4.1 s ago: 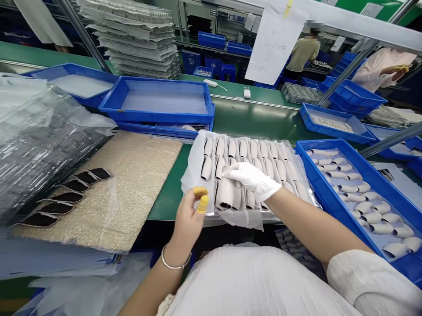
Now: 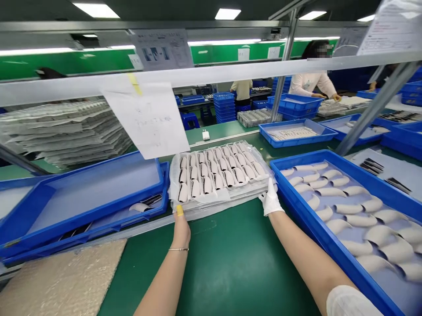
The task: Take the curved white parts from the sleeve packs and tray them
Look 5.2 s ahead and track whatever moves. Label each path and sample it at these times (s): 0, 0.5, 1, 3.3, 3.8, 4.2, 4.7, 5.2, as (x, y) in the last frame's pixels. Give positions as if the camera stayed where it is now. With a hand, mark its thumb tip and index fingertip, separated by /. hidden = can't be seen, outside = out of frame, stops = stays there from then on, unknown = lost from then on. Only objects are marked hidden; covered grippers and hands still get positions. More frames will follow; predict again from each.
stack of trays filled with white parts: (219, 178) (133, 233) stops

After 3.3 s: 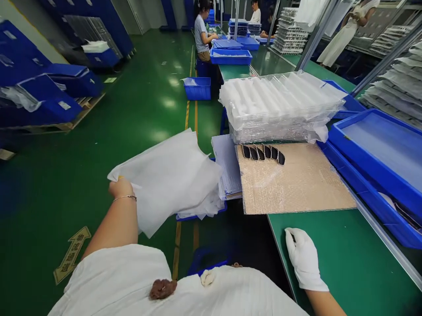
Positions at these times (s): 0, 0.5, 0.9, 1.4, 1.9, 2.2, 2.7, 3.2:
clear ridged plastic tray: (280, 98) (280, 98) (280, 98) (280, 98) (272, 97) stops
right hand: (287, 234)/(287, 231) (286, 233)/(287, 230) (287, 233)/(287, 230) (284, 230)/(283, 230) (296, 212)/(291, 212) (272, 145)/(271, 135) (246, 119)/(239, 111) (243, 119)/(234, 111)

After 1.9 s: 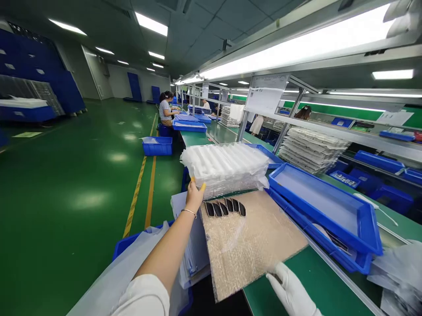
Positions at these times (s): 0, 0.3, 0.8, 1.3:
right hand: (269, 273)/(266, 275) (232, 203)/(229, 193) (207, 180)/(201, 174) (205, 181)/(196, 174)

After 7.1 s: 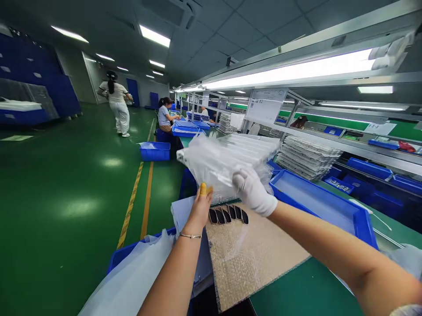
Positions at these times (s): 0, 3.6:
clear ridged plastic tray: (228, 158) (233, 242)
torn white foam liner: (224, 158) (236, 231)
left hand: (207, 185)/(209, 184) outside/(163, 300)
right hand: (232, 180)/(233, 185) (275, 267)/(275, 254)

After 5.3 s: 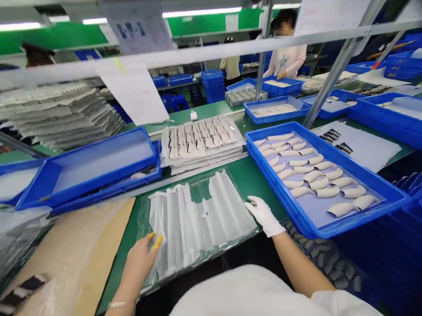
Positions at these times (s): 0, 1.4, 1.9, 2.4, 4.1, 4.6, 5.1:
white foam sheet: outside outside outside outside outside (127, 268) (155, 226)
torn white foam liner: (196, 219) (204, 203) (190, 196) (84, 297) outside outside hidden
left hand: (156, 242)/(153, 237) (143, 261)/(145, 262) (145, 258)/(158, 228) outside outside/(93, 306) (113, 259)/(149, 237) unknown

